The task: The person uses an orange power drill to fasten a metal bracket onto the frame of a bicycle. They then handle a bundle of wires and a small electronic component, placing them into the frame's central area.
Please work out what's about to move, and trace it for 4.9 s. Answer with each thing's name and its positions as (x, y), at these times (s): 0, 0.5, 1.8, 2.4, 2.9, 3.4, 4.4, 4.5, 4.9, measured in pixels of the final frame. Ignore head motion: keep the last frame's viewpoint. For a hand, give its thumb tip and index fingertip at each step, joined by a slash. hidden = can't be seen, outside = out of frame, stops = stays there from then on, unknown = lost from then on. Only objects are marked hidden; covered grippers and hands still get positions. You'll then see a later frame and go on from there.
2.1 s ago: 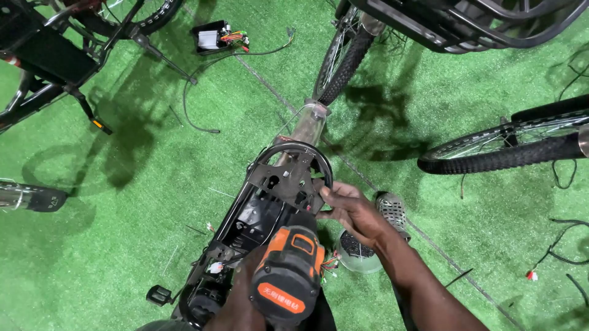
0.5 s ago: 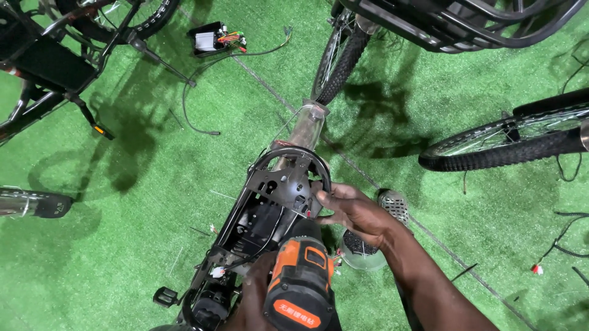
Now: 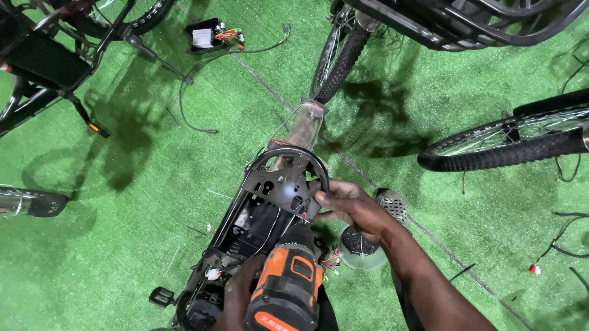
right hand: (320, 196)/(310, 188) (325, 202)/(315, 198) (321, 202)/(315, 196) (324, 201)/(318, 191) (324, 203)/(327, 181) (320, 200)/(325, 185) (320, 205)/(324, 184) (319, 204)/(326, 184) (318, 203)/(318, 187)

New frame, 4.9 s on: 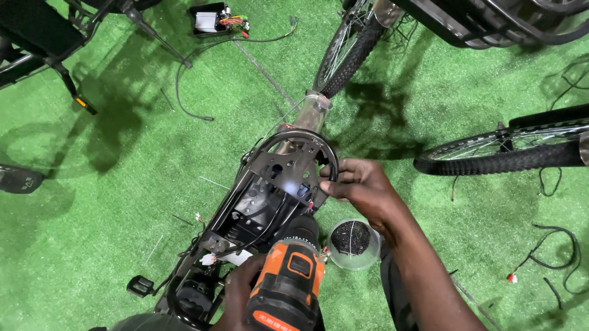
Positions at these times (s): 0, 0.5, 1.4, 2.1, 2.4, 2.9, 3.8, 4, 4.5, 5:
orange and black power drill: (289, 277) (291, 279) (308, 267) (301, 280) (302, 283) (300, 284) (286, 285) stops
left hand: (287, 275)/(301, 262) (283, 276)/(287, 264) (276, 268)/(282, 262) (269, 276)/(280, 264) (275, 273)/(280, 266) (272, 277)/(282, 264) (258, 285)/(270, 274) (260, 283)/(271, 274) (265, 282)/(272, 271) (265, 281)/(268, 266)
right hand: (322, 189)/(323, 173) (326, 186)/(324, 173) (324, 188)/(328, 183) (326, 189)/(327, 178) (323, 189)/(322, 178) (328, 194)/(319, 181) (348, 170)/(318, 184) (333, 183)/(317, 176) (323, 177)/(315, 181) (343, 192)/(338, 188)

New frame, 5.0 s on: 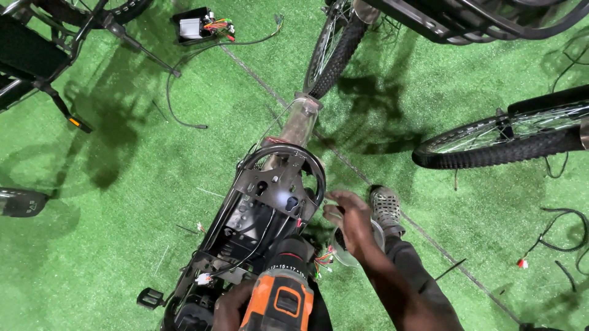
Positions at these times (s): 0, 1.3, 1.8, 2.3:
orange and black power drill: (280, 294) hidden hidden outside
right hand: (336, 197)/(330, 193) (316, 198)/(311, 187) (304, 206)/(305, 195) (299, 208)/(301, 195)

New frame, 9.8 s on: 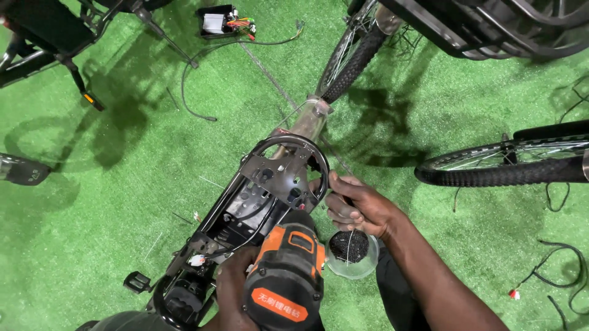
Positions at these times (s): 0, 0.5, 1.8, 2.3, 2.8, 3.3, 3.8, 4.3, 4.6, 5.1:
orange and black power drill: (287, 273) (286, 277) (280, 279) (272, 278) (265, 280) (278, 281) (268, 285) (276, 287) (268, 291) (266, 285)
left hand: (266, 264)/(276, 260) (276, 272)/(274, 271) (285, 271)/(279, 283) (275, 277)/(273, 294) (272, 274)/(266, 289) (259, 282)/(257, 293) (271, 275)/(259, 285) (252, 293)/(258, 295) (240, 297)/(247, 297) (263, 287)/(264, 291)
right hand: (331, 179)/(337, 196) (338, 177)/(339, 208) (330, 189)/(323, 202) (340, 181)/(338, 202) (332, 187)/(317, 193) (332, 189)/(315, 193) (325, 196)/(312, 196) (324, 196)/(308, 195) (320, 185)/(307, 192) (319, 181)/(312, 196)

